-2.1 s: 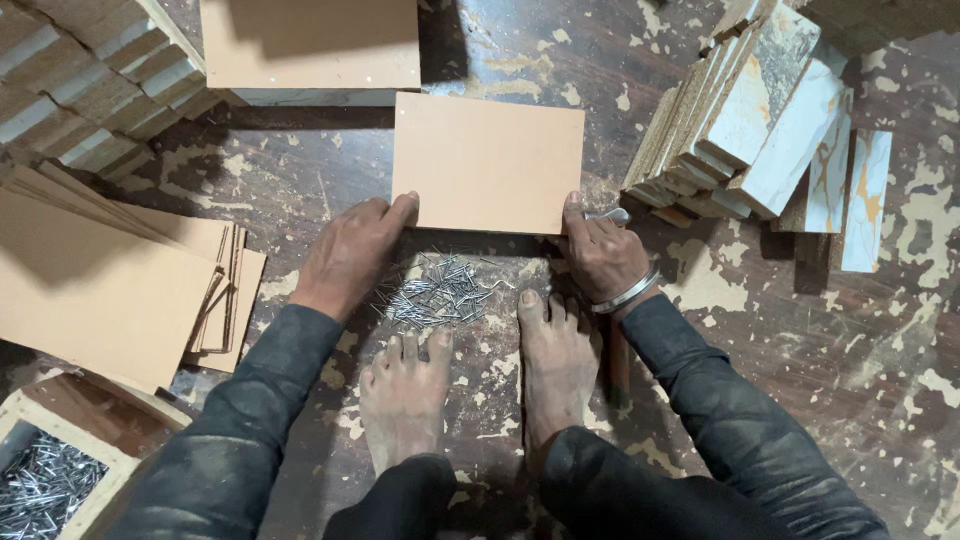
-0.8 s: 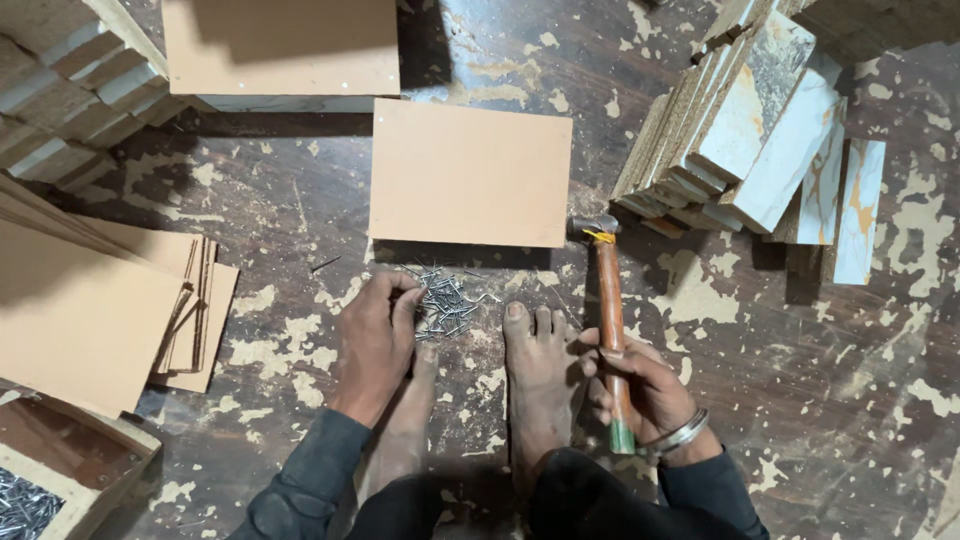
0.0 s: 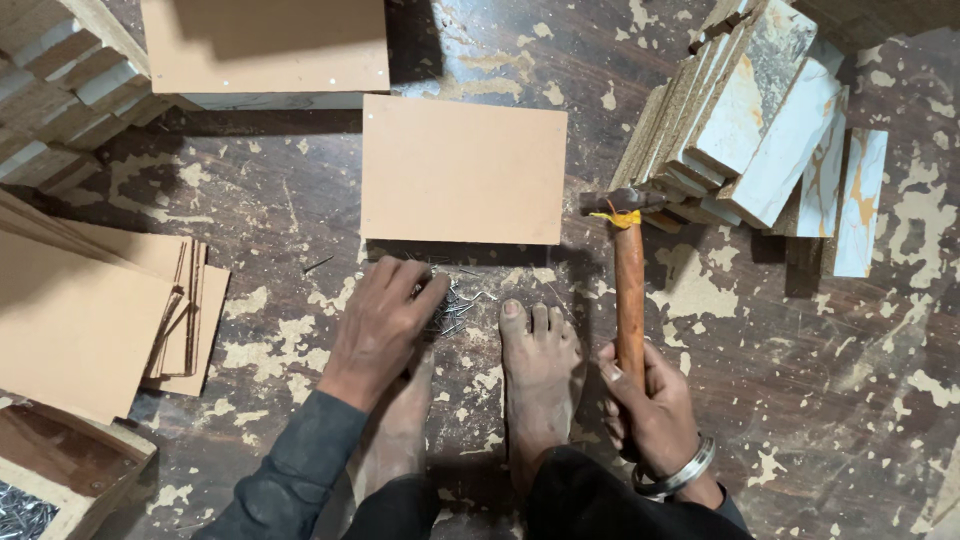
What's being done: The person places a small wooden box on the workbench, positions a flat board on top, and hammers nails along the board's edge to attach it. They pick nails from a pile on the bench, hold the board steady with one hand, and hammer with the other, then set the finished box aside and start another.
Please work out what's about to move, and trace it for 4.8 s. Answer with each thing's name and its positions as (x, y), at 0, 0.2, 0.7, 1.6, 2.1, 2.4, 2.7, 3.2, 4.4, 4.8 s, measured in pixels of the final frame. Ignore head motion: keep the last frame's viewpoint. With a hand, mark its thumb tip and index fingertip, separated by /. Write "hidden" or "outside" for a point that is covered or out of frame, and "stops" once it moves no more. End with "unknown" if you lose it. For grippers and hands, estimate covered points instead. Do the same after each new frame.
hammer with wooden handle and yellow band: (629, 300) (613, 296) (601, 306) (598, 304) (562, 308) (580, 307) (582, 311) (580, 299) (573, 289) (566, 304)
small steel nail: hidden hidden (438, 258) (504, 240) (507, 237) (509, 235) (511, 236) (514, 236) hidden hidden
left hand: (420, 298)/(437, 272) (423, 278)/(437, 254) (442, 253)/(454, 253) (491, 243)/(497, 229) (480, 239)/(487, 227) (491, 237)/(498, 226) (503, 235)/(498, 230) (497, 237)/(498, 231) (405, 314)/(404, 308) (409, 309)/(420, 298)
right hand: (606, 366)/(599, 357) (600, 375)/(595, 359) (587, 375)/(589, 356) (596, 380)/(595, 351) (587, 375)/(590, 344) (598, 374)/(600, 347) (598, 372)/(602, 345) (595, 359)/(600, 352) (587, 346)/(599, 331) (581, 363)/(588, 342)

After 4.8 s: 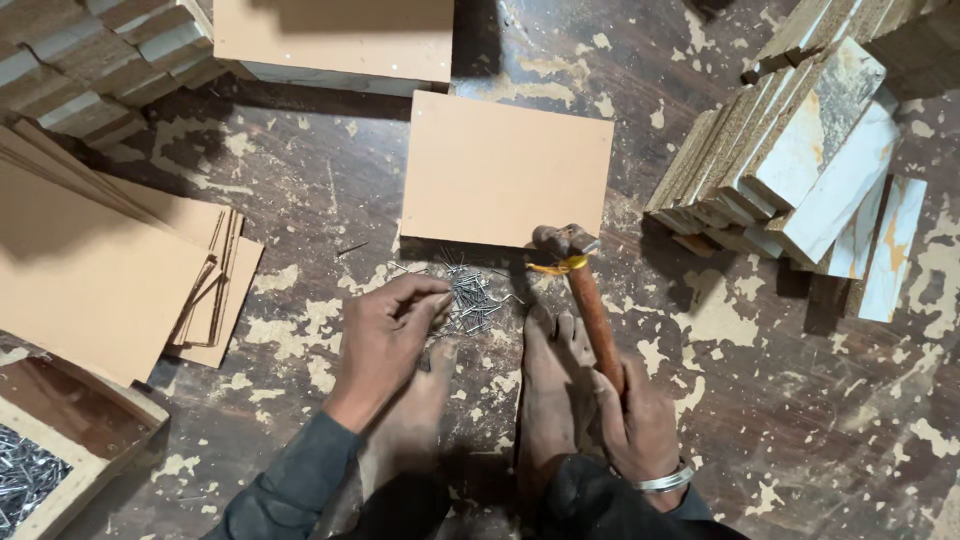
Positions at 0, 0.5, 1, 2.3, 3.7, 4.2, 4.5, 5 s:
small wooden box with tan board and marble-patterned sides: (507, 172) (507, 172) (507, 172) (510, 179) (541, 89) outside outside outside
hammer with wooden handle and yellow band: (594, 316) (558, 311) (555, 300) (532, 310) (630, 336) stops
small steel nail: (447, 297) (469, 234) (467, 234) hidden hidden hidden hidden hidden
left hand: (434, 303)/(446, 293) (463, 233)/(460, 222) (461, 236)/(458, 226) (460, 265)/(438, 180) (396, 217)/(346, 126) outside unknown
right hand: (598, 376)/(606, 355) (572, 366)/(579, 345) (574, 363)/(581, 343) (569, 343)/(562, 331) (633, 294)/(684, 199) outside outside outside

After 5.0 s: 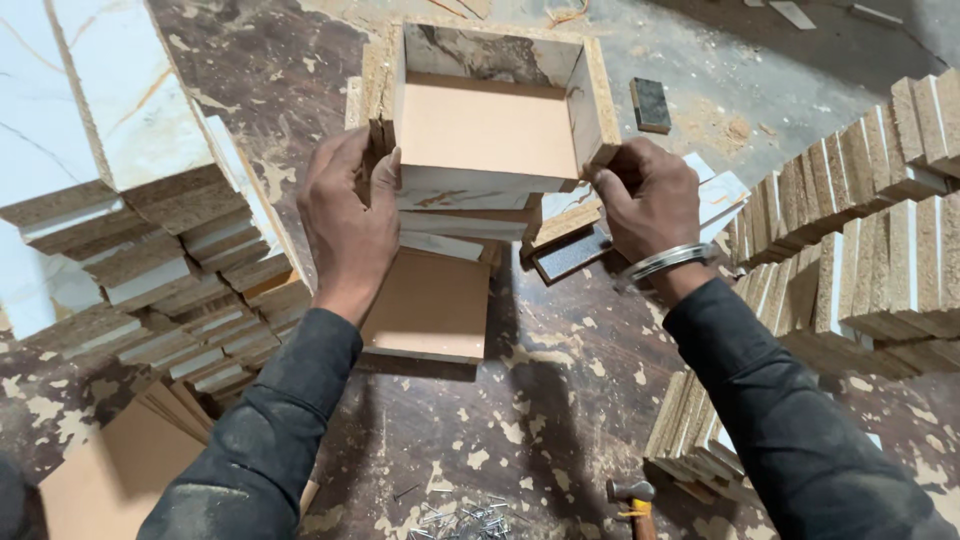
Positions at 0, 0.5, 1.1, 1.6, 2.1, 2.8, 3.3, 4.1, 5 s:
small wooden box with tan board and marble-patterned sides: (492, 105) (527, 131) (589, 475) (588, 442) (581, 449) (591, 442) (591, 442) (593, 438) (603, 443)
hammer with wooden handle and yellow band: (641, 519) (641, 519) (641, 519) (641, 519) (641, 519) (641, 519) outside outside outside
small steel nail: hidden hidden hidden hidden hidden hidden (497, 478) (552, 435) (557, 445)
left hand: (394, 159)/(373, 132) (417, 182)/(399, 163) outside outside (441, 528)/(454, 509) (473, 533)/(485, 506) (484, 492)/(506, 464) (539, 442)/(547, 428) (544, 448)/(552, 435)
right hand: (603, 170)/(604, 166) (681, 142)/(659, 172) (686, 408)/(698, 449) (663, 405)/(681, 409) (636, 534)/(627, 427) outside/(683, 537) outside outside outside

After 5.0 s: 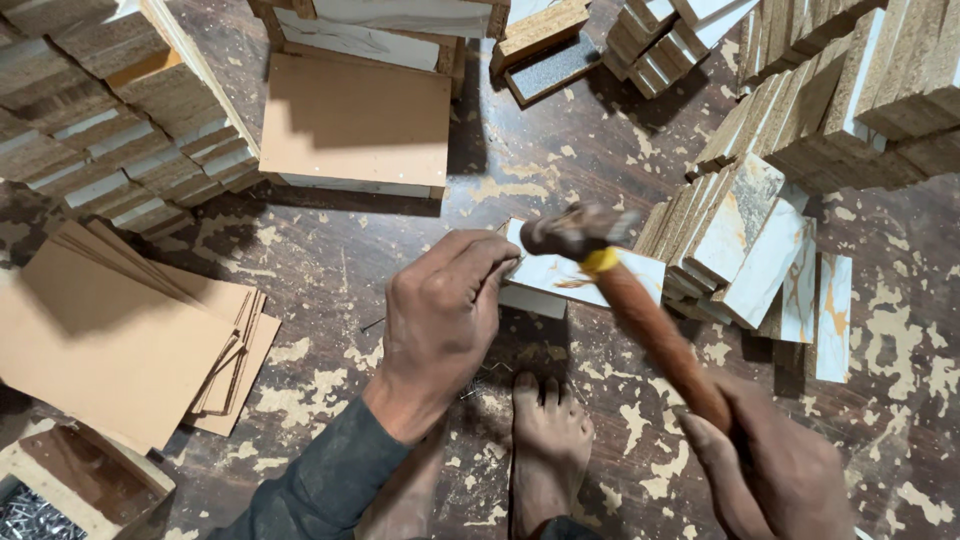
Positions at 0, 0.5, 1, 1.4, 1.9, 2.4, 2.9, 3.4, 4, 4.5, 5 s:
hammer with wooden handle and yellow band: (660, 337) (651, 352) (668, 335) (679, 330) (651, 260) (626, 278) (674, 289) (637, 355) (730, 376) (627, 350) (703, 365)
left hand: (504, 263)/(513, 247) (503, 271)/(512, 252) (503, 268)/(510, 245) (512, 268)/(518, 252) (529, 317)/(530, 202) (509, 306)/(510, 226) (520, 310)/(512, 225) (515, 309)/(513, 222) (522, 305)/(512, 225) (514, 304)/(517, 224) (509, 306)/(514, 223)
right hand: (692, 421)/(700, 377) (692, 424)/(683, 390) (690, 422)/(692, 385) (696, 400)/(700, 391) (665, 340)/(676, 311) (649, 350)/(660, 322) (683, 368)/(680, 347) (692, 445)/(707, 435) (738, 442)/(754, 416) (660, 431)/(681, 404) (712, 439)/(714, 410)

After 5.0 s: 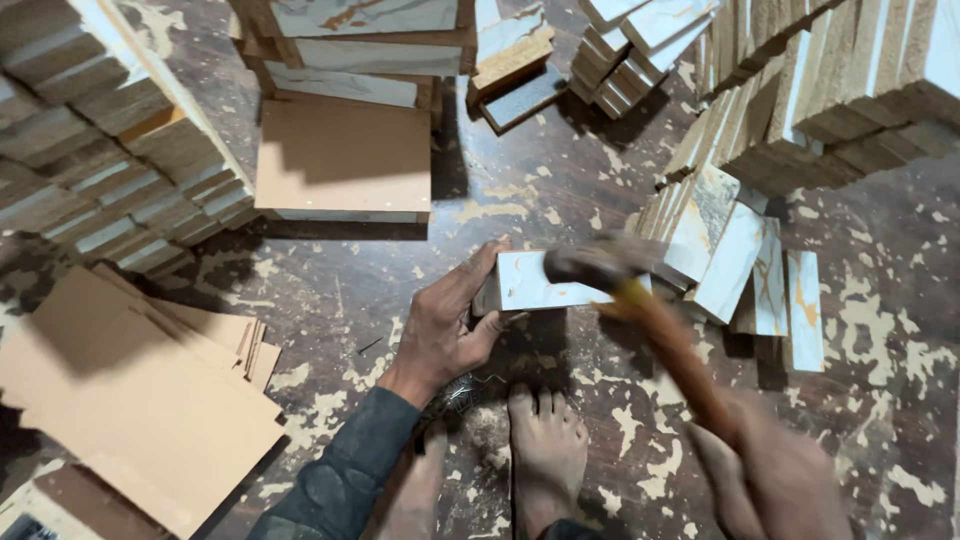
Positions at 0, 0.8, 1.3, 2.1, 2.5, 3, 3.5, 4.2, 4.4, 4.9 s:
small wooden box with tan board and marble-patterned sides: (564, 279) (578, 276) (566, 251) (524, 237) (506, 264) (501, 264) stops
hammer with wooden handle and yellow band: (682, 360) (699, 344) (661, 386) (601, 398) (601, 398) (601, 398) (601, 395) (775, 395) (731, 365) (751, 375)
left hand: (498, 318)/(496, 241) (511, 313)/(515, 231) (515, 290)/(494, 220) (469, 354)/(471, 351) (410, 370)/(408, 359) (400, 365)/(399, 351) (417, 386)/(413, 364) (559, 305)/(574, 292) (561, 291)/(567, 279) (558, 295)/(562, 285)
right hand: (698, 431)/(698, 403) (704, 414)/(709, 361) (672, 450)/(675, 443) (569, 313)/(614, 254) (563, 310)/(564, 225) (613, 411)/(641, 373) (597, 445)/(608, 417) (719, 487)/(710, 469) (710, 471)/(711, 447) (716, 470)/(720, 440)

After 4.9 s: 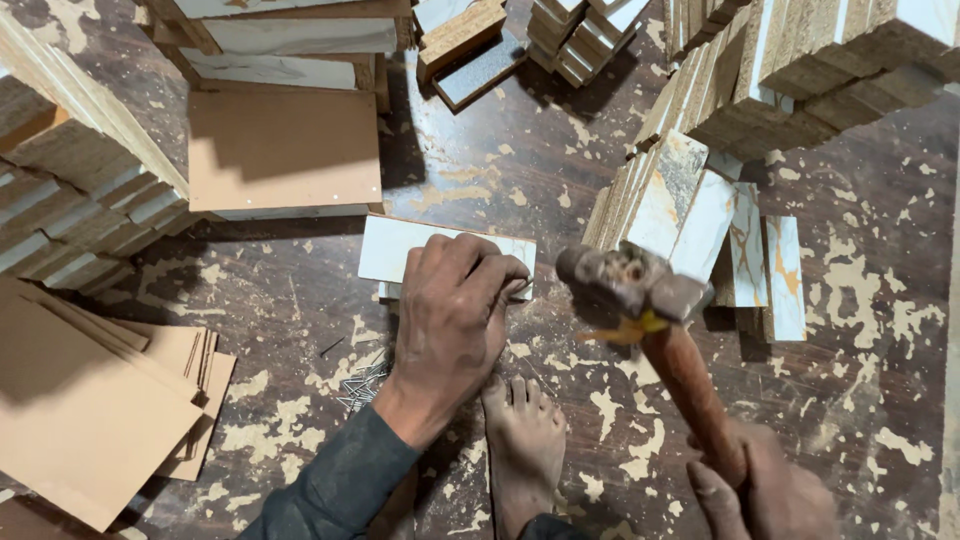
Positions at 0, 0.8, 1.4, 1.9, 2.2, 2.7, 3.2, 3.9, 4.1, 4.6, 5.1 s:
small wooden box with tan board and marble-patterned sides: (447, 258) (447, 258) (445, 264) (446, 266) (445, 266) (445, 265) (448, 265) (451, 263) (450, 264) (497, 318) (443, 284)
hammer with wooden handle and yellow band: (687, 382) (672, 364) (639, 372) (697, 363) (655, 359) (734, 375) (850, 454) (591, 376) (569, 365) (567, 399) (567, 399)
left hand: (513, 286)/(516, 275) (525, 315)/(504, 229) (487, 301)/(495, 222) (487, 305)/(493, 221) (484, 302)/(493, 224) (493, 306)/(497, 227) (488, 304)/(493, 229) (499, 308)/(499, 230) (499, 309)/(501, 232) (478, 344)/(434, 258) (314, 280)/(303, 223)
right hand: (692, 454)/(697, 421) (690, 451)/(693, 438) (680, 455)/(681, 425) (708, 443)/(702, 429) (693, 437)/(692, 438) (694, 447)/(696, 411) (695, 436)/(726, 404) (593, 423)/(593, 433) (572, 380)/(581, 349) (550, 380)/(597, 302) (564, 302)/(549, 305)

